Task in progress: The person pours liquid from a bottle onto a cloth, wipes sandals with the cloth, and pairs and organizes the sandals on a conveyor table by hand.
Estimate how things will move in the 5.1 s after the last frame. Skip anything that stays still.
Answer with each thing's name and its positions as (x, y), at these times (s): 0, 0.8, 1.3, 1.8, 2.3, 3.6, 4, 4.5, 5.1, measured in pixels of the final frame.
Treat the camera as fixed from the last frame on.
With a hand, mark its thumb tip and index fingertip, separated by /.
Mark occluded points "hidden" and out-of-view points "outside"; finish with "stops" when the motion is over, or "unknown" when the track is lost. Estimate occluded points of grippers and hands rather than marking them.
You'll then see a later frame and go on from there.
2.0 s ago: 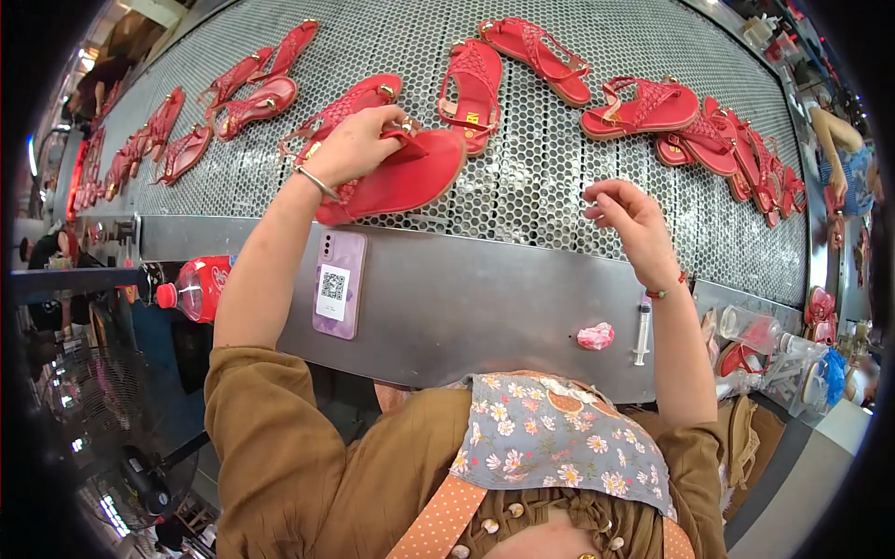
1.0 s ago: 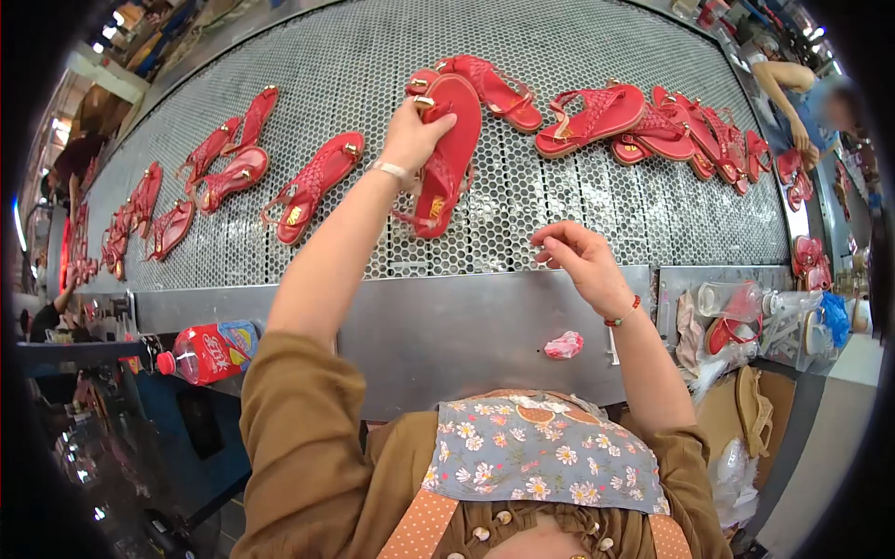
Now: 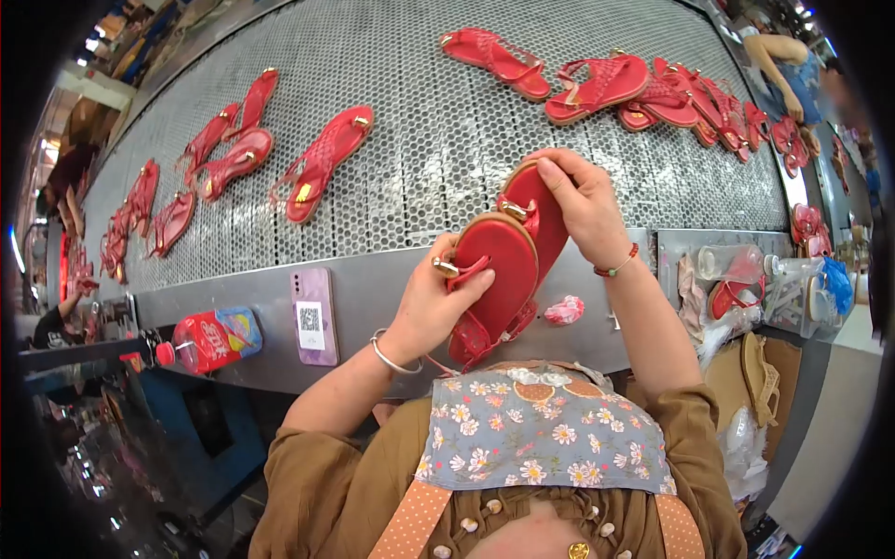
red thong sandal: (492, 286) (471, 294) (487, 83) (474, 76) stops
red thong sandal: (538, 221) (484, 209) (498, 114) stops
red thong sandal: (329, 161) (329, 161) (320, 155) (396, 182) (465, 257) (366, 100) stops
red thong sandal: (235, 162) (235, 162) (235, 162) (235, 162) (235, 162) (229, 174) (275, 209) (405, 333) (321, 336)
red thong sandal: (256, 102) (256, 102) (256, 102) (256, 102) (256, 102) (256, 102) (310, 147) (391, 250) (412, 248)
left hand: (490, 279)/(483, 250) (461, 271)/(457, 254) (316, 164)/(298, 142) (353, 167)/(358, 153) (393, 270)/(389, 237) (251, 161)/(245, 125) (256, 198)/(253, 149) (376, 388)/(383, 362) (281, 340)/(254, 287)
right hand: (539, 168)/(524, 168) (454, 221)/(456, 213) (547, 17)/(547, 11) (476, 162)/(471, 154) (452, 172)/(438, 175) (395, 223)/(386, 215) (376, 185)/(375, 174) (387, 193)/(401, 170) (400, 215)/(412, 182)

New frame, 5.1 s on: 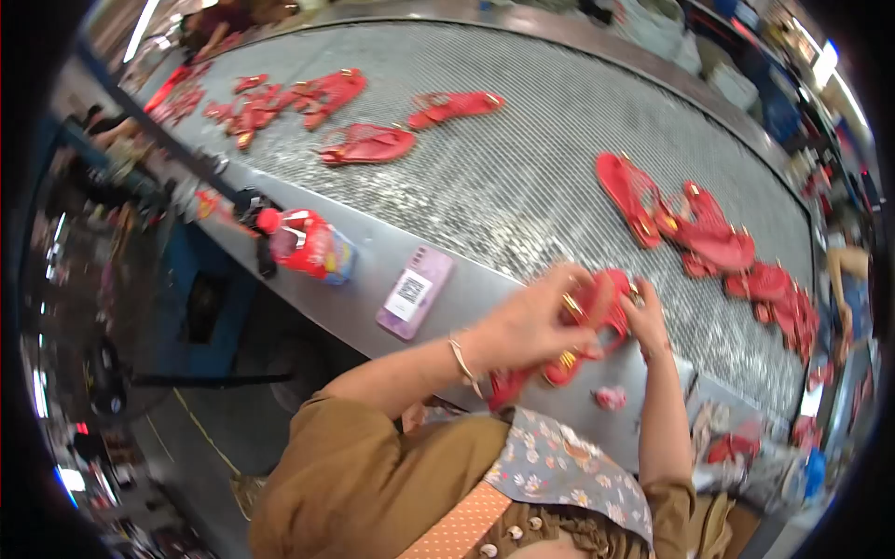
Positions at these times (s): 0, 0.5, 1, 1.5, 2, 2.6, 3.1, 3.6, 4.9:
red thong sandal: (538, 352) (509, 306) (502, 312) (482, 312) (481, 319) (642, 181) stops
red thong sandal: (590, 324) (591, 320) (590, 325) (582, 325) (556, 332) (657, 218) stops
red thong sandal: (369, 144) (369, 144) (369, 144) (369, 144) (369, 144) (369, 144) (414, 142) (463, 136) (473, 297)
red thong sandal: (456, 108) (456, 108) (456, 108) (456, 108) (456, 108) (456, 108) (456, 108) (498, 95) (535, 248)
left hand: (591, 339)/(589, 282) (519, 231)/(519, 218) (537, 243)/(548, 237) (524, 235)/(532, 238) (516, 238)/(530, 247) (426, 119)/(435, 106) (423, 134)/(428, 121) (483, 114)/(477, 105) (479, 229)/(487, 233)
right hand: (621, 297)/(635, 278) (634, 299)/(633, 267) (646, 277)/(629, 265) (637, 278)/(624, 267) (610, 275)/(589, 270) (703, 247)/(697, 241) (626, 251)/(618, 246) (584, 254)/(573, 253) (556, 190)/(547, 193)

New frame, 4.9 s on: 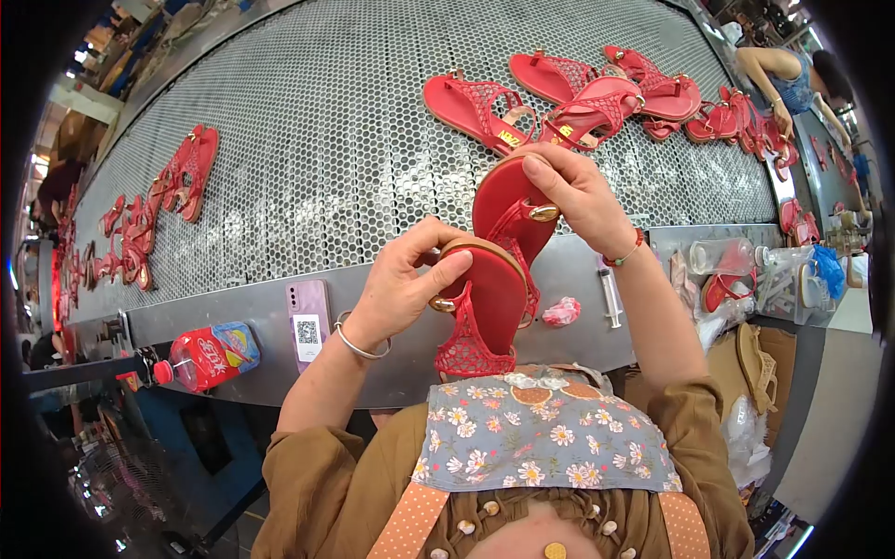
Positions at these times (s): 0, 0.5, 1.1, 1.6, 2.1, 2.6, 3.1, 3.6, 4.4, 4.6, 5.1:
red thong sandal: (482, 307) (520, 322) (509, 338) (458, 251) (440, 216) (396, 112) (445, 74) stops
red thong sandal: (515, 219) (550, 252) (535, 251) (458, 172) (442, 165) (363, 49) (394, 78) stops
red thong sandal: hidden hidden hidden hidden (179, 150) (179, 150) (179, 150) (201, 142) (370, 267) (365, 275) (356, 285)
red thong sandal: hidden hidden hidden hidden (203, 159) (203, 159) (203, 159) (213, 164) (451, 300) (451, 300) (439, 296)
left hand: (465, 259)/(471, 250) (481, 238)/(493, 239) (458, 253)/(476, 253) (403, 161)/(424, 156) (365, 148)/(392, 145) (306, 65)/(325, 63) (200, 154)/(184, 148) (201, 151)/(197, 138) (363, 312)/(375, 271) (313, 209)/(318, 184) (317, 191)/(341, 188)
right hand: (526, 163)/(508, 163) (559, 174)/(557, 183) (554, 171)/(528, 191) (582, 174)/(550, 167) (526, 269)/(512, 292) (481, 260)/(459, 260) (465, 302)/(458, 305) (449, 306)/(447, 309) (512, 253)/(499, 244) (493, 230)/(484, 224) (420, 198)/(406, 205)

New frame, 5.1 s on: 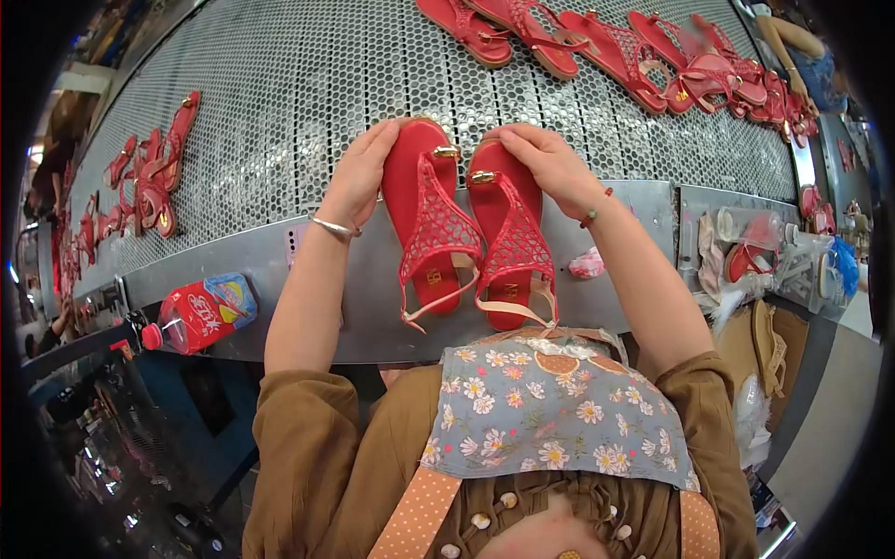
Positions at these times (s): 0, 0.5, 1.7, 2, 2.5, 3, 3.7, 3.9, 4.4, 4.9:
red thong sandal: (427, 217) (430, 243) (428, 172) (426, 190) (423, 41) stops
red thong sandal: (510, 231) (510, 253) (534, 184) (515, 181) (494, 26) stops
red thong sandal: (155, 203) (155, 203) (155, 203) (155, 203) (155, 203) (155, 203) (178, 176) (203, 134) (423, 268) (405, 225)
red thong sandal: (182, 126) (182, 126) (182, 126) (182, 126) (182, 126) (182, 126) (182, 126) (183, 83) (518, 194) (512, 190)
left hand: (394, 123)/(416, 122) (421, 134)/(426, 142) (412, 79)/(429, 81) (436, 105)/(446, 102) outside (176, 130)/(150, 136) (187, 143)/(177, 138) (180, 87)/(181, 88) (457, 308)/(481, 257) (356, 141)/(368, 129)
right hand: (502, 136)/(484, 142) (505, 151)/(499, 146) (567, 108)/(551, 98) (573, 106)/(553, 93) (564, 27)/(558, 18) (474, 171)/(460, 171) (474, 205)/(457, 211) (482, 202)/(461, 205) (599, 163)/(583, 152) (568, 103)/(559, 111)

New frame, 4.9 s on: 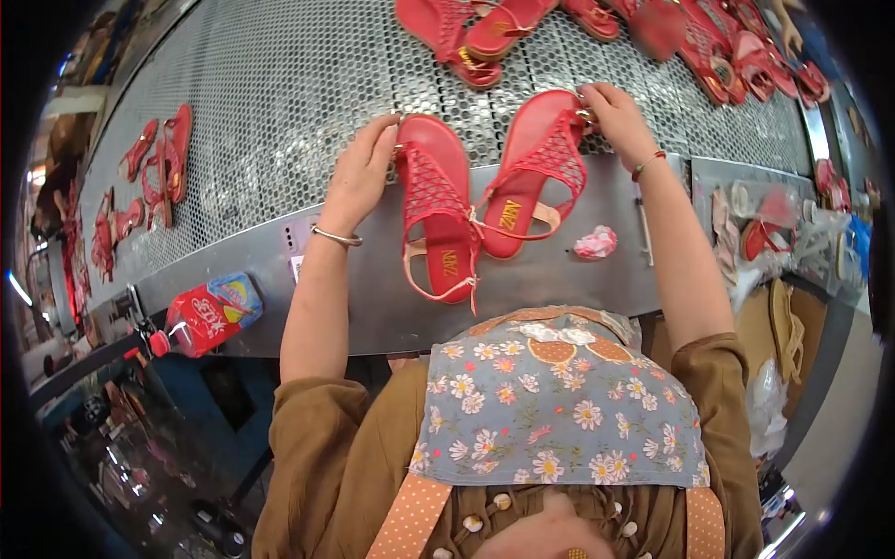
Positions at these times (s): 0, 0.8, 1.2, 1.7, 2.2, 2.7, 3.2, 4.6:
red thong sandal: (438, 207) (425, 237) (421, 243) (374, 268) (407, 207) (375, 169) (358, 16) (358, 16)
red thong sandal: (536, 170) (520, 206) (523, 232) (495, 227) (482, 197) (454, 126) outside outside
red thong sandal: (178, 150) (178, 150) (178, 150) (178, 150) (178, 150) (178, 150) (177, 137) (442, 168)
red thong sandal: (158, 186) (158, 186) (158, 186) (158, 186) (158, 186) (158, 186) (158, 186) (364, 220)
left hand: (387, 131)/(397, 120) (386, 136)/(411, 126) (374, 144)/(400, 137) (346, 197)/(375, 165) (396, 97)/(420, 94) (332, 75)/(360, 68) (199, 82)/(173, 81) (427, 319)/(418, 294)
right hand: (582, 87)/(574, 94) (543, 93)/(518, 87) (517, 116)/(496, 118) (504, 107)/(481, 110) (620, 95)/(581, 91) (628, 144)/(594, 144) (558, 185)/(541, 191) (513, 159)/(502, 151)

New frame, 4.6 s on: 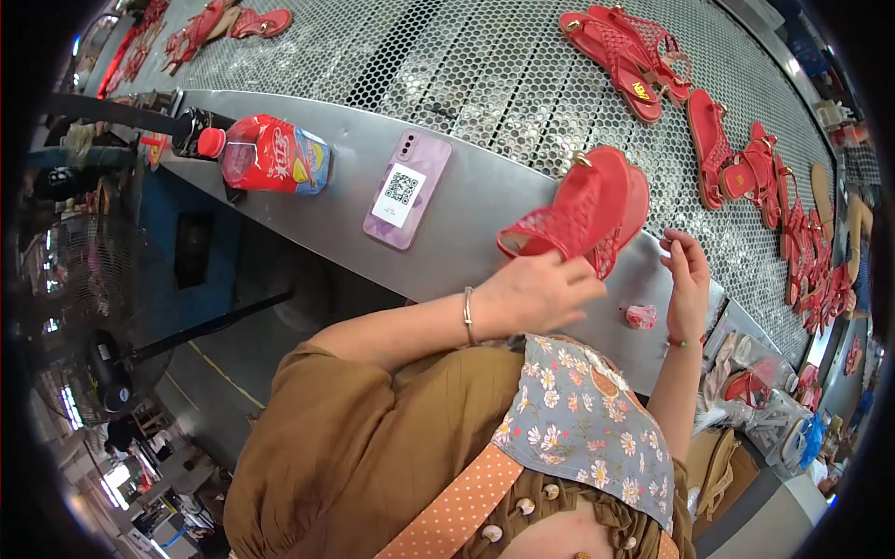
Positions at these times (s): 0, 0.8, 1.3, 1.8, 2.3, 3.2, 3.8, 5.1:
red thong sandal: (624, 217) (593, 236) (601, 250) (596, 242) (576, 244) (562, 279) (544, 16) (544, 16)
red thong sandal: (571, 212) (530, 221) (524, 233) (519, 235) (498, 229) (514, 231) (490, 24) (490, 24)
red thong sandal: (262, 22) (262, 22) (262, 22) (262, 22) (262, 22) (262, 22) (262, 22) outside
left hand: (581, 313)/(593, 291) (557, 154)/(569, 133) (577, 159)/(588, 158) (559, 141)/(567, 145) (515, 115)/(553, 140) (540, 162)/(546, 152) outside outside
right hand: (676, 244)/(667, 234) (638, 167)/(620, 158) (674, 184)/(654, 168) (647, 167)/(625, 158) (626, 154)/(595, 140) (613, 136)/(586, 117) (585, 172)/(572, 169) (479, 227)/(485, 218)

